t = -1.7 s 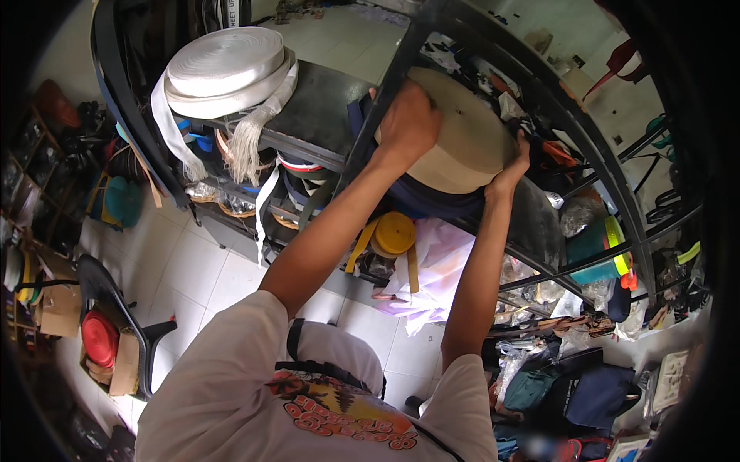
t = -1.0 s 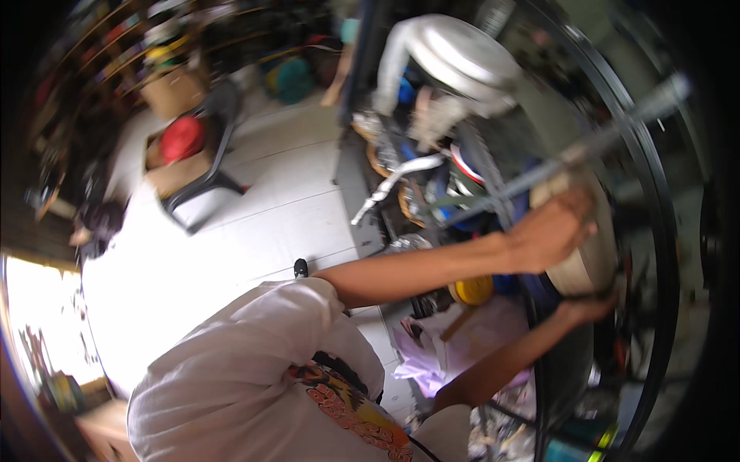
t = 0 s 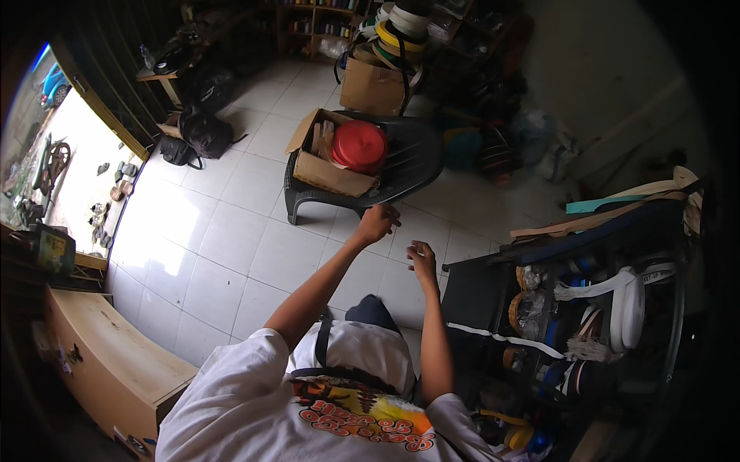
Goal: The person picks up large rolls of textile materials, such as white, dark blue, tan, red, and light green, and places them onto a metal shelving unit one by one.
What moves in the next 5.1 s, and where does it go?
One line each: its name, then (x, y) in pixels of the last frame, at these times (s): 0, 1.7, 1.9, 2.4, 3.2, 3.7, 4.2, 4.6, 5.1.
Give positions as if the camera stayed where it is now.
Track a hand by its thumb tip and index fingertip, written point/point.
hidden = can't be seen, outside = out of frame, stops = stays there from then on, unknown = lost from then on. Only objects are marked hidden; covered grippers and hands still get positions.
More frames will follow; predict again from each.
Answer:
small red webbing roll: (361, 143) (366, 159) (378, 150) (451, 200) outside (549, 449) (633, 294) (628, 285) (646, 296)
left hand: (395, 217)/(396, 216) (348, 156)/(341, 162) (358, 137)/(354, 141) (444, 162)/(447, 160) (499, 448)/(508, 437) (561, 441)/(576, 416) (643, 293)/(642, 269) (643, 274)/(638, 251) (484, 283)/(486, 282)
right hand: (408, 248)/(412, 241) (382, 149)/(390, 153) (404, 144)/(408, 150) (475, 225)/(481, 230) outside outside (641, 320)/(640, 331) (647, 324)/(643, 331) (524, 298)/(522, 296)

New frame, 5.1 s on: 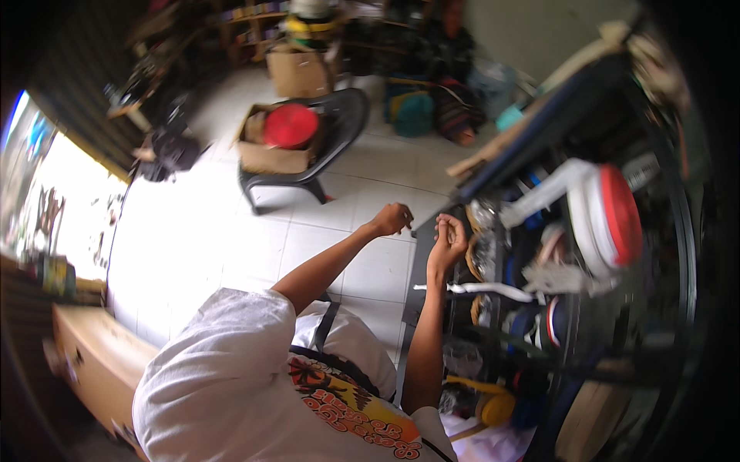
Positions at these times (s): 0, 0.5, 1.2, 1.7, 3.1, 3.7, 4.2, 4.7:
large red webbing roll: (290, 126) (290, 126) (290, 126) (285, 131) (289, 99) (369, 335) outside outside
left hand: (406, 220)/(410, 220) (284, 201)/(286, 202) (277, 156)/(272, 158) (275, 152)/(264, 156) (260, 98)/(264, 101) (377, 266)/(383, 257) outside outside/(559, 459)
right hand: (443, 221)/(440, 219) (302, 207)/(305, 205) (303, 161)/(319, 153) (301, 136)/(317, 128) (312, 109)/(322, 115) (369, 398)/(388, 399) outside outside

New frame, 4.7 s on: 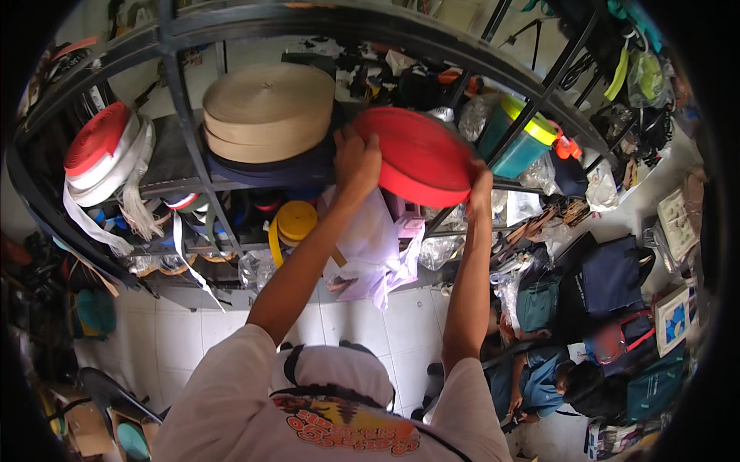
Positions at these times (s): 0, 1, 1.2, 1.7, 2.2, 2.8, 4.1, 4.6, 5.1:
large red webbing roll: (414, 156) (413, 132) (407, 133) (393, 137) stops
teal webbing roll: (132, 440) (132, 440) (132, 440) (132, 440) (132, 440) (132, 440) (137, 440) (112, 454) (67, 411)
left hand: (372, 135)/(354, 129) (384, 108)/(374, 118) (405, 133)/(384, 131) (341, 221)/(325, 214) (167, 406)/(168, 404) (148, 450)/(151, 449) (157, 445)/(162, 443) (136, 457)/(137, 447) (78, 416)/(82, 409)
right hand: (471, 160)/(460, 154) (452, 118)/(442, 112) (451, 118)/(441, 113) (443, 155)/(441, 149) (179, 382)/(176, 378) (152, 431)/(150, 427) (131, 428)/(127, 410) (111, 453)/(103, 439) (74, 398)/(77, 382)

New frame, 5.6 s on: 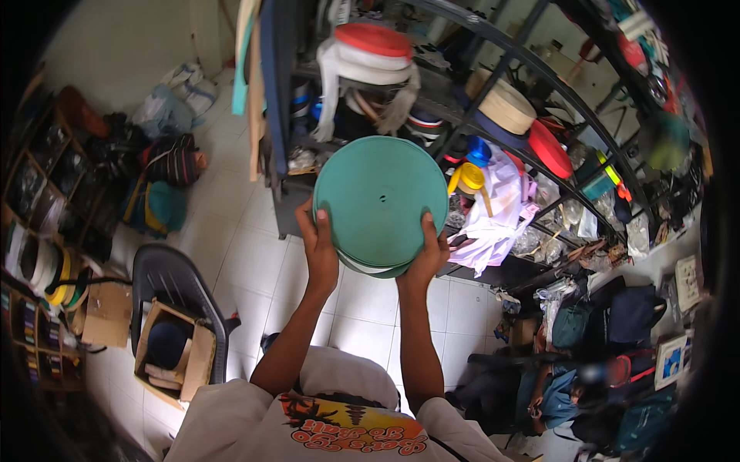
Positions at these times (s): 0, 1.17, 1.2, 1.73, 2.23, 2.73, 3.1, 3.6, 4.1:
teal webbing roll: (382, 204) (535, 112) (534, 109) (503, 89) stops
left hand: (321, 209)/(317, 200) (519, 89)/(506, 82) (520, 86)/(506, 80) (502, 69)/(478, 62) (509, 72)/(483, 59) (512, 100)/(488, 78) (465, 143)/(459, 137) (218, 329)/(221, 331) (186, 364)/(182, 369)
right hand: (427, 216)/(425, 211) (564, 135)/(557, 130) (565, 131)/(558, 126) (531, 95)/(528, 96) (526, 96)/(535, 87) (529, 109)/(538, 102) (464, 143)/(464, 140) (221, 321)/(218, 319) (200, 348)/(199, 341)

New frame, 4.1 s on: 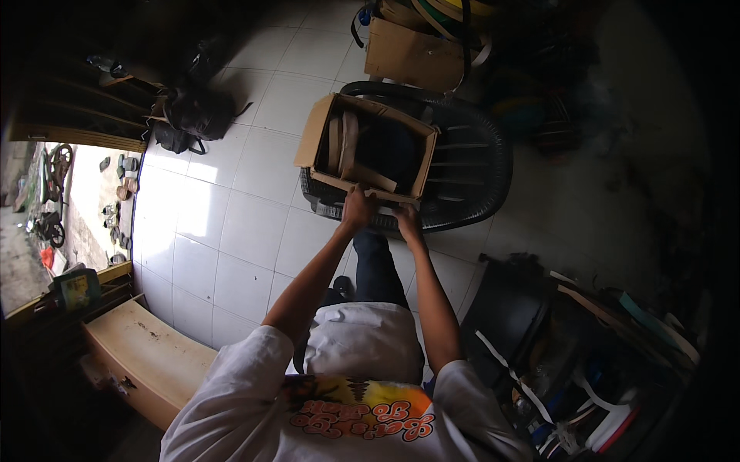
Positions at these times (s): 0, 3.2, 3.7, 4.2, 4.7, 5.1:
brown webbing roll: (334, 144) (513, 317) outside outside outside outside
left hand: (375, 196)/(365, 183) (477, 269)/(489, 241) (485, 439)/(511, 419) outside/(538, 457) outside outside
right hand: (393, 209)/(398, 202) (516, 331)/(532, 323) outside/(505, 461) outside outside outside

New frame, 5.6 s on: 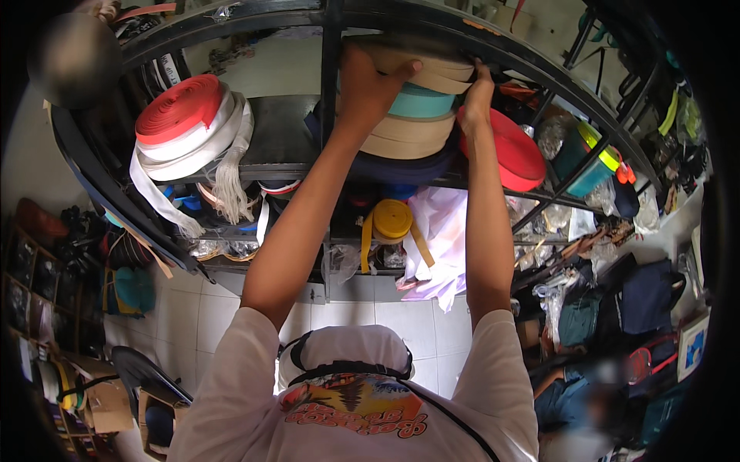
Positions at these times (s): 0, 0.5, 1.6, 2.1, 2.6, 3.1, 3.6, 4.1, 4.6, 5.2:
brown webbing roll: (414, 66) (401, 63) (444, 65) (400, 70) stops
pinkish beige webbing roll: (163, 448) (163, 448) (163, 448) (163, 448) (163, 448) (160, 448) (161, 449) (129, 447) (126, 415) (273, 413)
left hand: (421, 63)/(385, 45) (447, 85)/(420, 79) (329, 292)/(319, 270) (208, 410)/(210, 408) (188, 450)/(188, 450) (179, 448)/(172, 450) (186, 450)/(186, 449) (151, 461)/(154, 446) (125, 418)/(131, 405) (240, 391)/(245, 371)
right hand: (476, 60)/(460, 54) (464, 58)/(451, 53) (494, 84)/(487, 78) (258, 308)/(256, 300) (186, 424)/(183, 419) (174, 447)/(167, 431) (172, 445)/(166, 435) (134, 430)/(132, 419) (153, 405)/(159, 389) (334, 397)/(352, 374)

